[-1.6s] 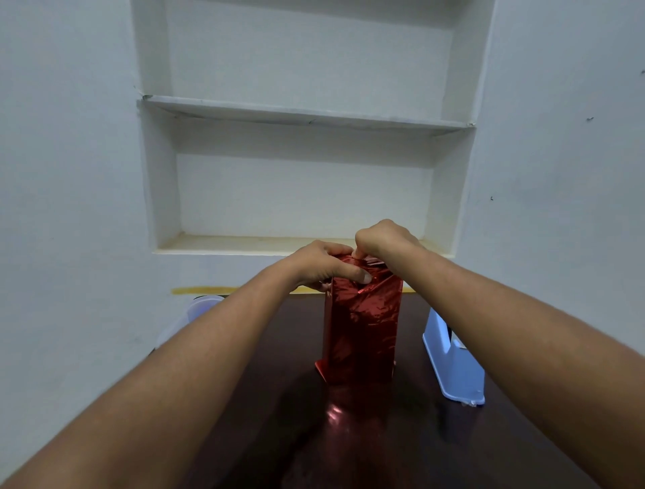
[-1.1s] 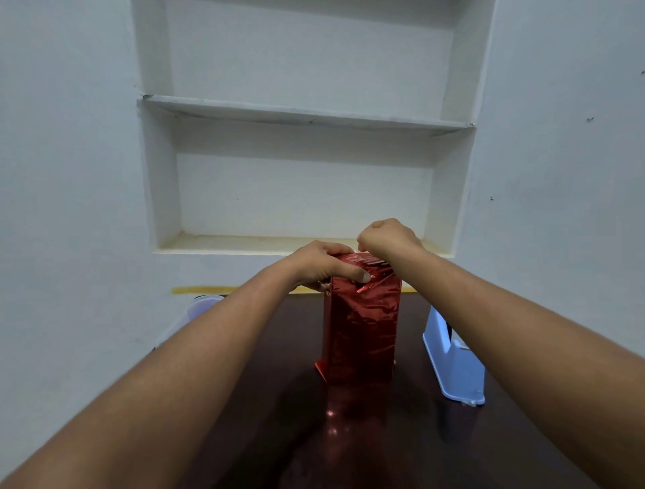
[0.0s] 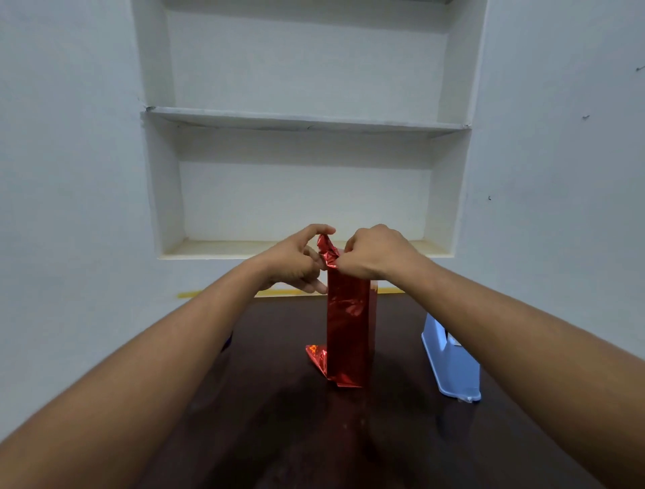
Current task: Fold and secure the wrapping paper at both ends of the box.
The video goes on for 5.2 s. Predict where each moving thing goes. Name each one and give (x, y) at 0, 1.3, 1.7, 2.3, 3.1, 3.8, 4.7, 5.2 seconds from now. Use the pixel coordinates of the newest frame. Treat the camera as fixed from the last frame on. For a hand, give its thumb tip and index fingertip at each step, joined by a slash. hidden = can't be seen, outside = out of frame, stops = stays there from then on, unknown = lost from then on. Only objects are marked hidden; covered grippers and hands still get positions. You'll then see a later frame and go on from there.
left hand: (310, 275)/(333, 236) (365, 241)/(361, 234) (369, 216)/(357, 204) (358, 240)/(352, 239) (356, 236)/(354, 242) (355, 234)/(355, 237) (353, 256)/(346, 254) (361, 256)/(331, 249)
right hand: (339, 259)/(348, 265) (382, 279)/(384, 284) (366, 252)/(375, 275) (364, 231)/(362, 221) (361, 226)/(357, 220) (361, 223)/(351, 224) (359, 253)/(356, 262) (357, 263)/(360, 255)

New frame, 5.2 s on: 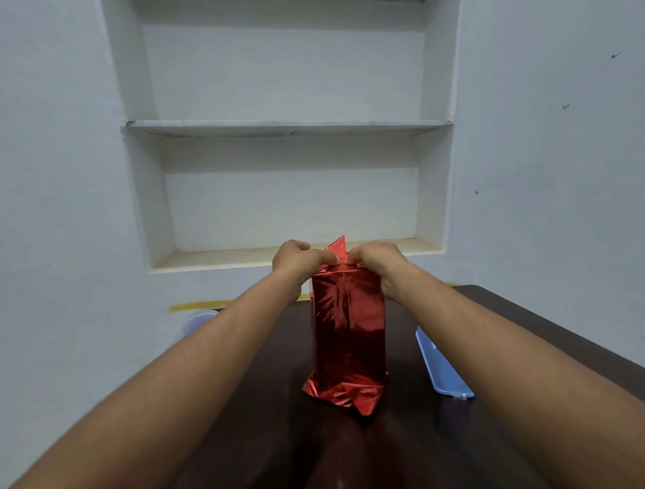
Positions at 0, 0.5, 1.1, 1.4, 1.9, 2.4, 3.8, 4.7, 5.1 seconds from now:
blue tape dispenser: (440, 363) (440, 363) (440, 363) (440, 363) (446, 356) (440, 352) (422, 361) stops
piece of clear tape: hidden hidden hidden hidden hidden hidden (440, 333) (451, 346) (452, 349)
left hand: (346, 259)/(317, 253) (339, 259)/(332, 261) (335, 271)/(333, 267) stops
right hand: (343, 266)/(346, 258) (342, 267)/(345, 262) (347, 254)/(355, 260) (400, 270)/(400, 288) (427, 348)/(458, 339) (440, 321)/(446, 336) (450, 347)/(445, 341) (461, 365)/(459, 363) (473, 362)/(478, 359)

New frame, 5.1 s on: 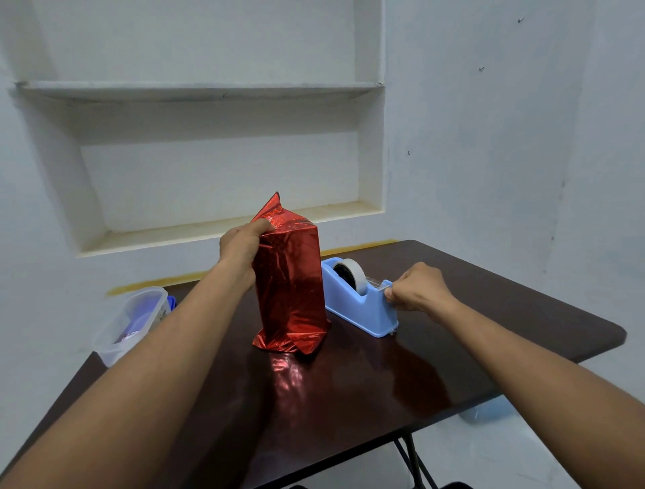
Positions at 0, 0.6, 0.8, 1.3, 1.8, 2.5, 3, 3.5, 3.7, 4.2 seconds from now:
piece of clear tape: (382, 289) (379, 261) (350, 224) (304, 187) (273, 210) (272, 219) (272, 224) (276, 224) hidden hidden
right hand: (399, 298)/(403, 295) (385, 259)/(377, 261) (354, 222)/(346, 217) (305, 184)/(302, 181) (276, 207)/(275, 207) (278, 218)/(281, 218) (272, 223)/(276, 212) (272, 227)/(292, 211) (285, 226)/(286, 213) (280, 220)/(276, 220)

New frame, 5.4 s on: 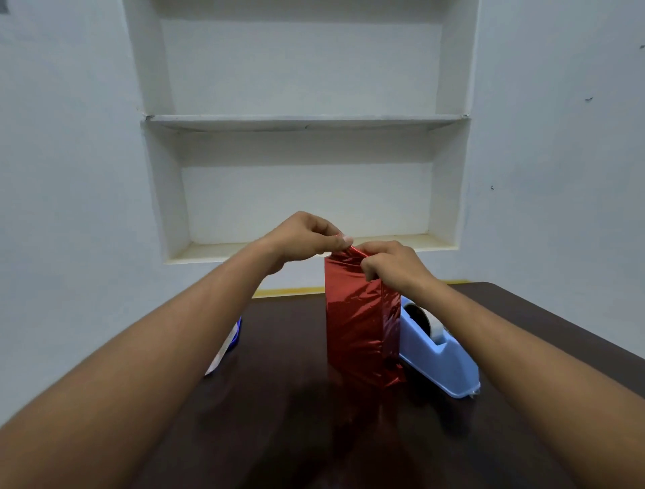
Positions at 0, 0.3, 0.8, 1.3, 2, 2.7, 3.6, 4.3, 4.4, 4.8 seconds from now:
left hand: (350, 238)/(343, 246) (355, 230)/(361, 227) (360, 227)/(363, 226) (364, 228)/(362, 230) (368, 228)/(365, 235) (363, 234)/(360, 240) (362, 255)/(358, 250) (355, 261)/(352, 256) stops
right hand: (369, 276)/(347, 265) (366, 272)/(372, 271) (359, 251)/(381, 266) (360, 252)/(384, 272) (359, 256)/(382, 270) (364, 252)/(365, 265) (374, 262)/(365, 238) (361, 250)/(360, 254) (362, 262)/(360, 256) (360, 262)/(358, 249)

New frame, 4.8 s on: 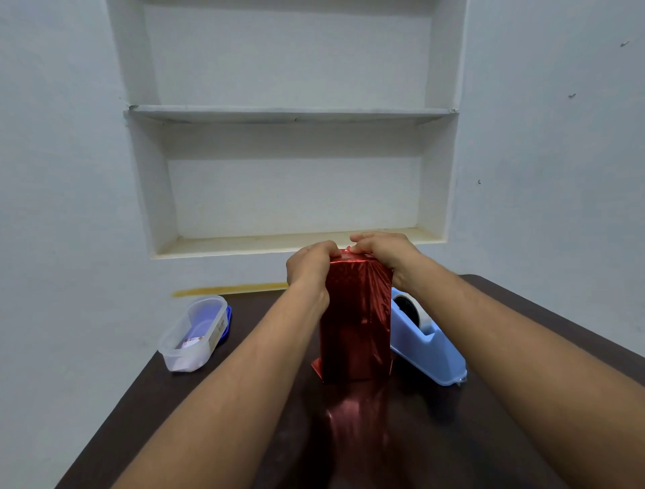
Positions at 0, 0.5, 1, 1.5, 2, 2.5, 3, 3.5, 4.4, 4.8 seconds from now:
piece of clear tape: hidden hidden hidden (442, 333) (447, 336) (437, 282) (370, 226) (353, 240) (348, 253) hidden
right hand: (351, 255)/(349, 242) (446, 301)/(453, 310) (431, 306)/(425, 309) (446, 340)/(446, 342) (459, 349)/(469, 358) (434, 271)/(428, 268) (369, 216)/(370, 212) (355, 232)/(353, 234) (344, 252)/(353, 240) (357, 252)/(350, 247)

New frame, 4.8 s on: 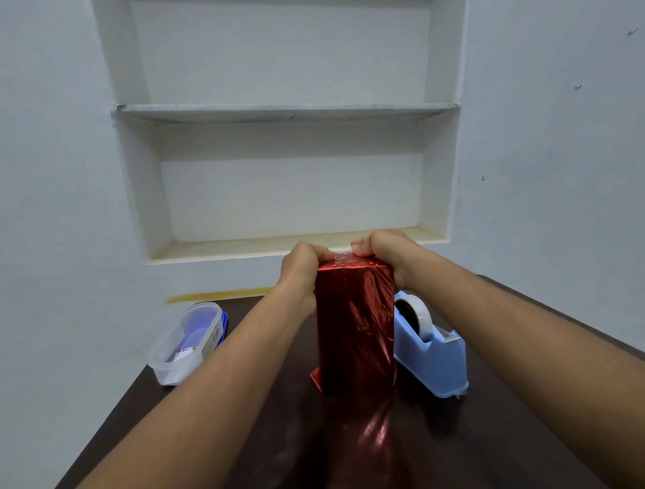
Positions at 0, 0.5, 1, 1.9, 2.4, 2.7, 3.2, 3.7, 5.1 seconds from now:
red foil-wrapped box: (356, 327) (355, 326) (355, 327) (340, 309) (332, 312) (335, 314) (334, 320) (333, 317) (329, 313)
left hand: (332, 259)/(333, 257) (336, 244)/(319, 254) (339, 244)/(319, 256) (314, 265)/(315, 257) (287, 280)/(298, 305) (276, 240)/(280, 246) (368, 227)/(338, 243) (355, 241)/(353, 232) (289, 270)/(308, 241)
right hand: (357, 256)/(349, 251) (352, 249)/(351, 254) (352, 248)/(349, 250) (362, 270)/(358, 264) (365, 261)/(345, 295) (365, 266)/(354, 262) (356, 275)/(351, 263) (352, 277)/(351, 259) (349, 280)/(348, 261)

